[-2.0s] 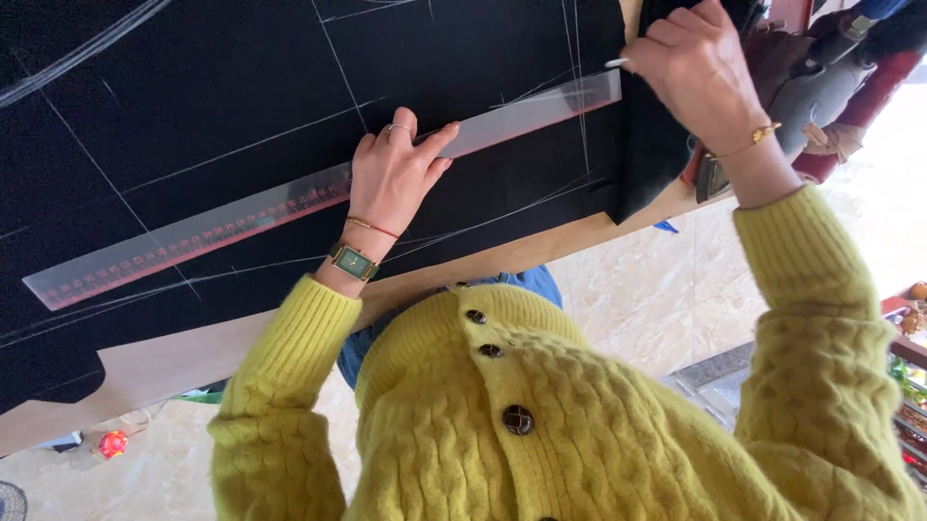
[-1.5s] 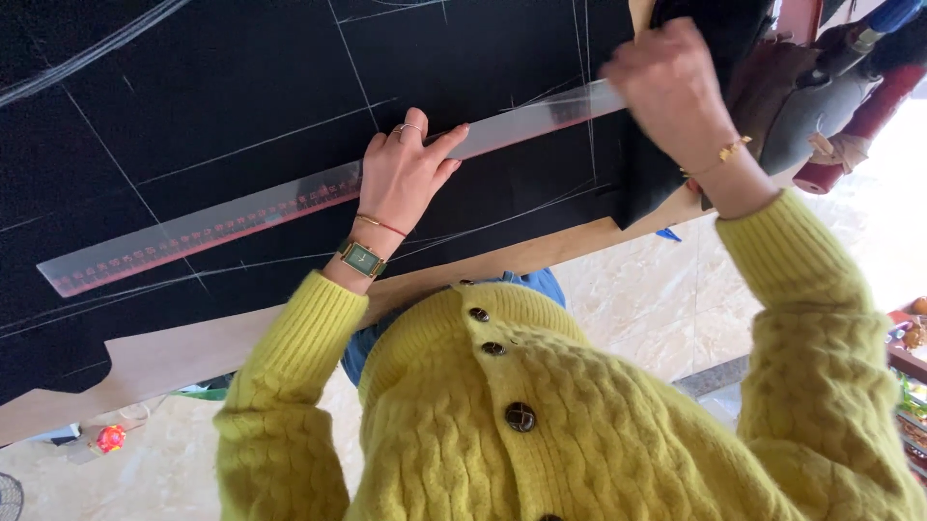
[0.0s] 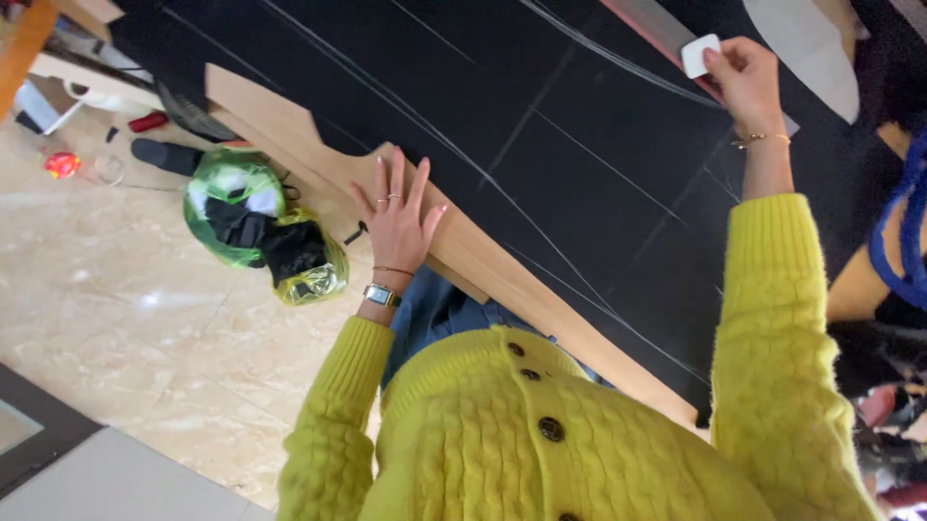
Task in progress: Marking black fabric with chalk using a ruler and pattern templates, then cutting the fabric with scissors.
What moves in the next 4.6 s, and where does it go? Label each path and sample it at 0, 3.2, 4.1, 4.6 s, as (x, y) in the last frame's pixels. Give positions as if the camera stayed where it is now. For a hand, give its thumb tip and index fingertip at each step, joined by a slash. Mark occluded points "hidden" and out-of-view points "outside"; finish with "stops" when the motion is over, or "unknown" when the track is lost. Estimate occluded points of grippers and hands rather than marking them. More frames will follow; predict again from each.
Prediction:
clear ruler with red markings: (659, 29) outside stops
white tailor's chalk: (700, 56) (670, 23) stops
large tailor's scissors: hidden hidden (685, 394) (679, 499)
left hand: (444, 202)/(427, 160) (358, 90)/(331, 57) (607, 312)/(647, 292) (654, 393)/(711, 382)
right hand: (706, 51)/(706, 55) (887, 60)/(898, 59) (693, 420)/(654, 385) outside/(653, 486)

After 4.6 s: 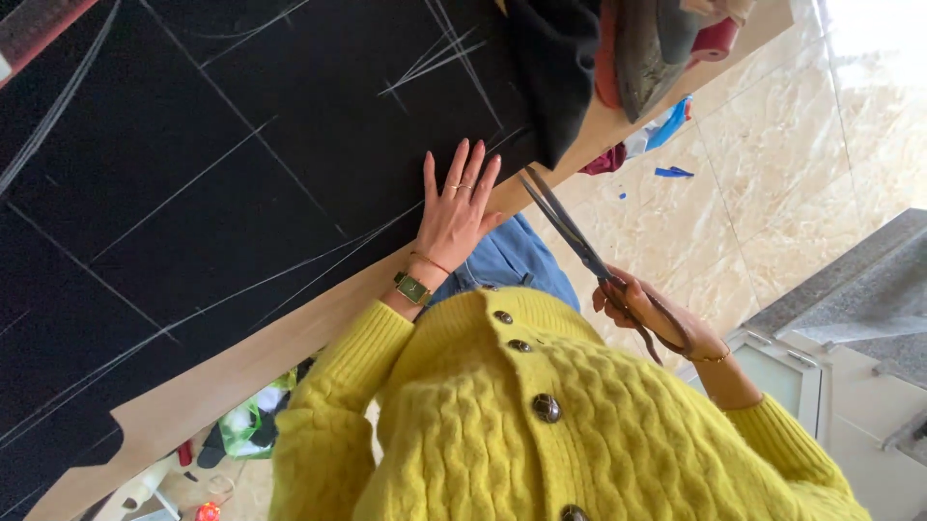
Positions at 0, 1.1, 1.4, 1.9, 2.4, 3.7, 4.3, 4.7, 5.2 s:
large tailor's scissors: (598, 266) (581, 295) (580, 286) (581, 282) (564, 249) stops
left hand: (501, 211)/(501, 157) (537, 138)/(527, 137) (570, 139)/(559, 122) (452, 89)/(450, 63) (479, 172)/(482, 156) (475, 166)/(486, 133) (526, 31)/outside (549, 69)/outside (482, 97)/(441, 35)
right hand: (635, 282)/(582, 274) (602, 324)/(567, 329) (614, 305)/(558, 298) (619, 304)/(570, 325) (594, 267)/(557, 276) (583, 263)/(546, 272) (581, 276)/(541, 284) (587, 275)/(545, 295) (597, 275)/(544, 266)

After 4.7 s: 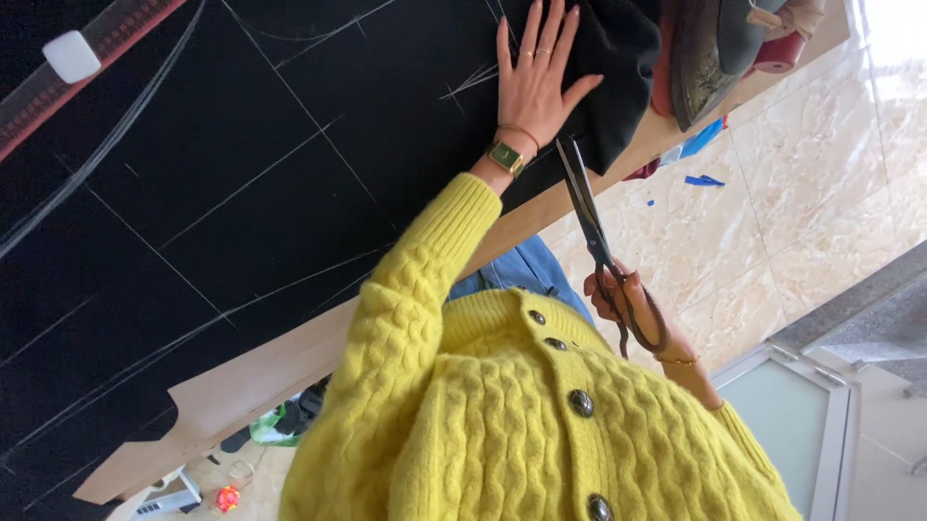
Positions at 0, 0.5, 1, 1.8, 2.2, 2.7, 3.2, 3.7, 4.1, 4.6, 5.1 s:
large tailor's scissors: (598, 249) (605, 249) (627, 248) (627, 282) (631, 267) (629, 261) (627, 266) (628, 262) (623, 244) (622, 240) (627, 237)
left hand: (604, 75)/(576, 7) (534, 101)/(499, 40) (597, 162)/(586, 97) (512, 225)/(513, 170) (555, 232)/(562, 183) (552, 200)/(560, 172) (578, 137)/(574, 128) (629, 123)/(599, 129) stops
right hand: (636, 279)/(587, 297) (646, 279)/(587, 268) (669, 276)/(609, 297) (674, 305)/(611, 296) (676, 296)/(617, 286) (651, 291)/(621, 250) (646, 309)/(624, 262) (650, 302)/(625, 259) (643, 278)/(612, 235) (637, 264)/(602, 244) (644, 259)/(608, 240)

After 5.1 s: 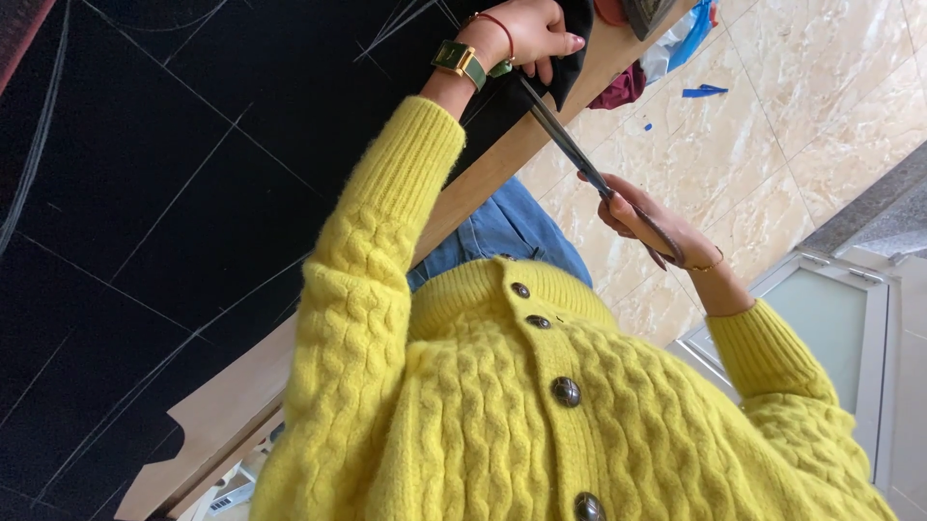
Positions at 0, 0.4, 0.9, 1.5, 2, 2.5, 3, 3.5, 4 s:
large tailor's scissors: (594, 178) (593, 176) (594, 177) (556, 143) (555, 142) (548, 133) (520, 94) (512, 81) (498, 56)
left hand: (583, 42)/(555, 57) (584, 39)/(555, 56) (571, 28)/(549, 40) (477, 119)/(470, 117) (504, 135)/(475, 105) (480, 120)/(477, 112) (477, 117)/(478, 115) stops
right hand: (612, 200)/(576, 185) (596, 191)/(597, 218) (605, 191)/(579, 203) (568, 161)/(549, 173) (568, 153)/(556, 182) (557, 139)/(557, 177) (519, 109)/(524, 135) (513, 87)/(522, 130) (491, 66)/(511, 106)

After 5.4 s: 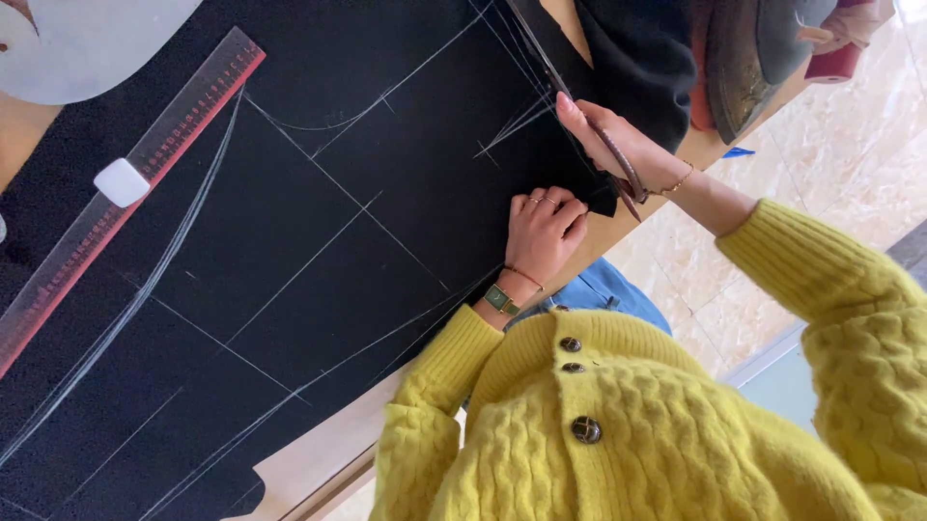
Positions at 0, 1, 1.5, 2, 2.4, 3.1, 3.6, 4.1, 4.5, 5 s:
clear ruler with red markings: (87, 232) (87, 232) (120, 225) (116, 264) (258, 191) (308, 156) stops
white tailor's chalk: (122, 182) (122, 182) (122, 182) (128, 193) (396, 193) (449, 203) (446, 200) (437, 199) (436, 161) (431, 157)
large tailor's scissors: (565, 98) (610, 67) (591, 67) stops
left hand: (585, 211)/(581, 216) (493, 209)/(493, 209) (126, 238)/(81, 246) (149, 226)/(90, 230) (263, 145)/(242, 156) (312, 90)/(302, 104) stops
right hand: (558, 100)/(571, 137) (607, 115)/(634, 63) (261, 192)/(241, 168) (115, 199)/(123, 190) (390, 198)/(398, 191) (447, 208)/(452, 200) (445, 204)/(449, 197) (438, 203)/(443, 197) (438, 162)/(440, 158) (436, 159)/(436, 155)

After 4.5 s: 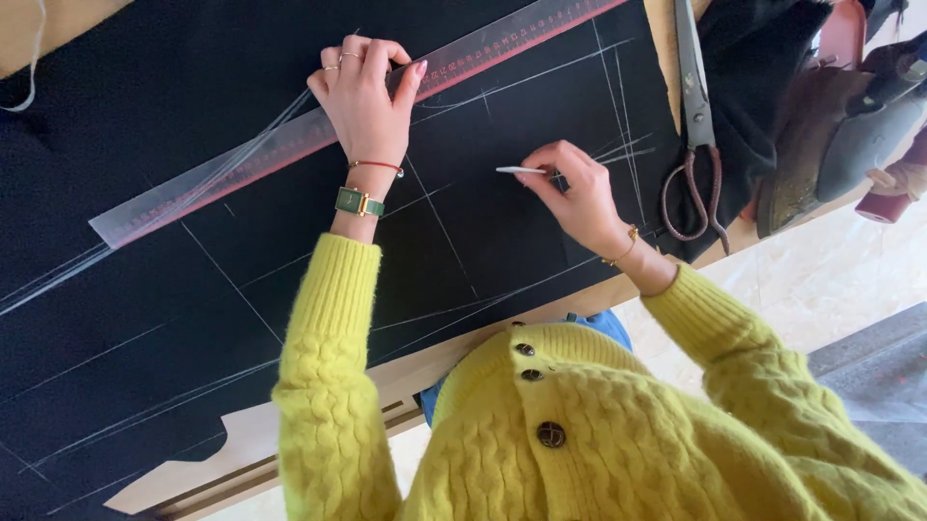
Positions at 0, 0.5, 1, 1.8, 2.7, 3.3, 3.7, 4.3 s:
white tailor's chalk: (519, 171) (515, 165) (496, 105) (584, 47) hidden hidden hidden hidden
large tailor's scissors: (700, 129) (700, 129) (700, 129) (700, 129) (700, 129) (700, 129) (700, 129) (726, 156)
left hand: (422, 58)/(402, 65) (422, 59)/(405, 66) (469, 77)/(501, 47) (522, 48)/(504, 57) (381, 120)/(333, 101) (335, 76)/(308, 68) (414, 238)/(386, 191) (385, 410)/(332, 420)
right hand: (522, 173)/(526, 171) (519, 170)/(521, 166) (501, 103)/(506, 108) (616, 33)/(599, 51) unknown

